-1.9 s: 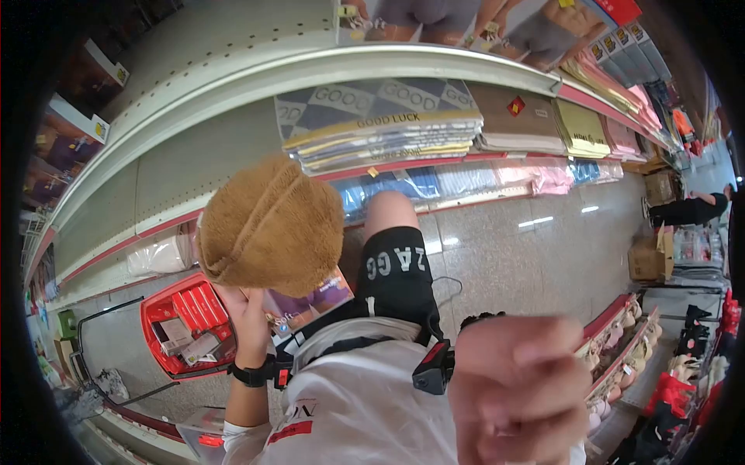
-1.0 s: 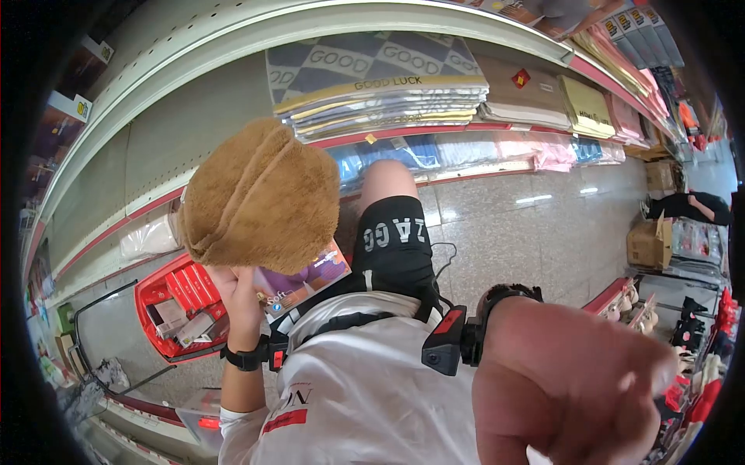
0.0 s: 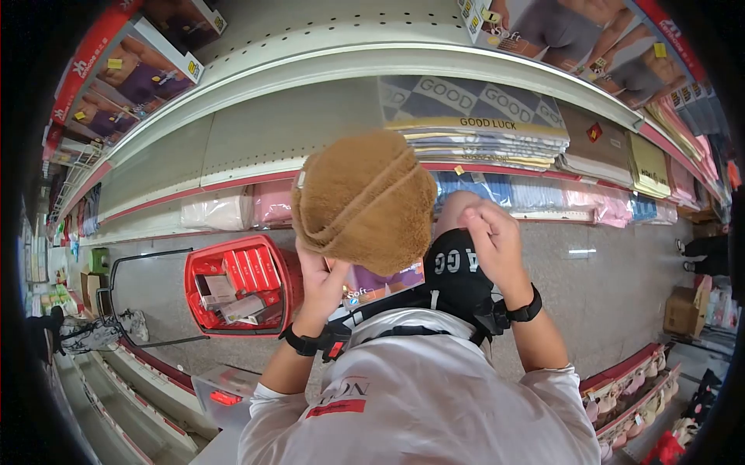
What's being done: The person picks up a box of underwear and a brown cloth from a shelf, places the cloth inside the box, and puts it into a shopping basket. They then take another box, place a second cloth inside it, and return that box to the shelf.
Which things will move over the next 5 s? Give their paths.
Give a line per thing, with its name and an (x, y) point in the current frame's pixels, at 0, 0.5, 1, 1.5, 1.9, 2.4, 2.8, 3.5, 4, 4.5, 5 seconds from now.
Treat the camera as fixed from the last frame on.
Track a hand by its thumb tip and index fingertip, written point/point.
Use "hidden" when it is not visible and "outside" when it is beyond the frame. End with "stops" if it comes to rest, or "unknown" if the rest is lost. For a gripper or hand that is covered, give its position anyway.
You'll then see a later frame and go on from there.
brown cloth: (364, 202) (383, 208) (406, 198) (523, 216) (480, 235) (489, 251) (489, 257) (501, 264) (494, 263) stops
red and purple underwear box: (380, 279) (381, 285) (359, 255) (351, 213) (396, 219) (429, 230) (441, 229) (465, 236) (463, 237) stops
left hand: (349, 255)/(312, 219) (362, 260)/(327, 219) (349, 251)/(315, 211) (330, 238)/(288, 199) (372, 267)/(321, 212) (391, 284)/(360, 241) (356, 257)/(355, 251) outside outside outside outside
right hand: (456, 230)/(462, 224) (441, 214)/(456, 209) (466, 242)/(463, 212) (551, 209)/(542, 190) (507, 253)/(484, 200) (459, 275)/(475, 207) (458, 261)/(507, 194) (477, 270)/(509, 229) (477, 269)/(505, 229) (476, 272)/(512, 228) (474, 271)/(511, 226)

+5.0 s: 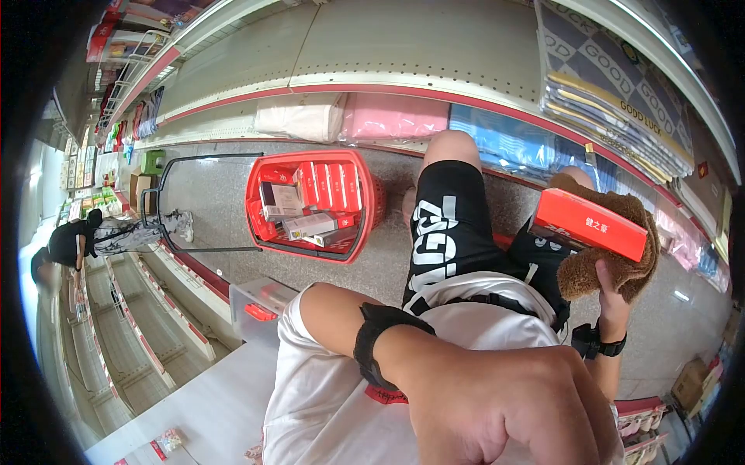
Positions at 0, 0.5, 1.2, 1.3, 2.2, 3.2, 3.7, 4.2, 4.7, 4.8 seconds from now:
right hand: (595, 264)/(638, 232) (594, 264)/(637, 230) (591, 262)/(635, 229) (590, 262)/(633, 227) (590, 260)/(633, 223) (596, 255)/(622, 232) (589, 260)/(631, 227) stops

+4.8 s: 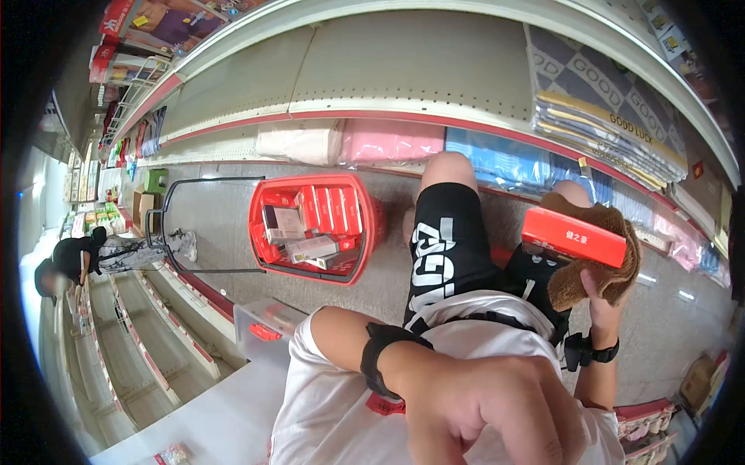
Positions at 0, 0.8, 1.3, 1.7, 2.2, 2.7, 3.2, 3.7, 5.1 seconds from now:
left hand: outside outside outside/(476, 441) outside outside outside (522, 423)/(519, 395) (539, 294)/(553, 283) outside

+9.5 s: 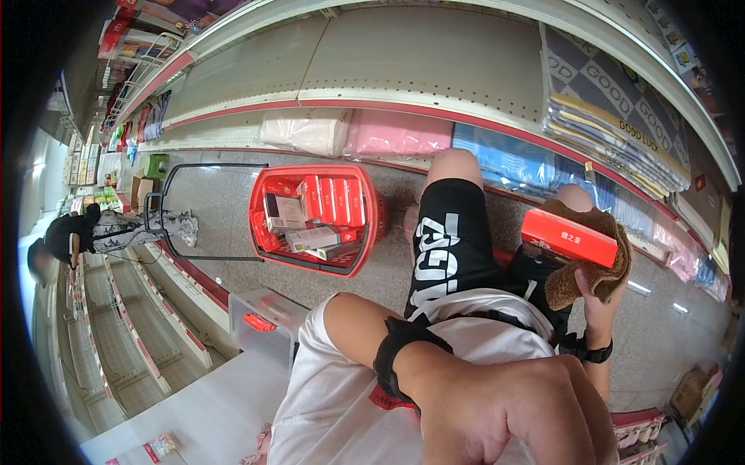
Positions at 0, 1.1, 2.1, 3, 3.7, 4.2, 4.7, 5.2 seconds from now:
brown cloth: (590, 272) (591, 273) (526, 156) (479, 59) (460, 63) stops
red and purple underwear box: (568, 241) (568, 241) (482, 134) (450, 76) (469, 107) stops
left hand: outside outside (451, 184)/(439, 142) (441, 94)/(432, 95) (512, 340)/(524, 337) outside outside outside
right hand: (577, 272)/(618, 236) (577, 272)/(618, 237) (521, 139)/(539, 100) (462, 98)/(478, 59) (573, 251)/(573, 249) (574, 253)/(575, 256) (572, 248)/(572, 251) (572, 246)/(572, 248)

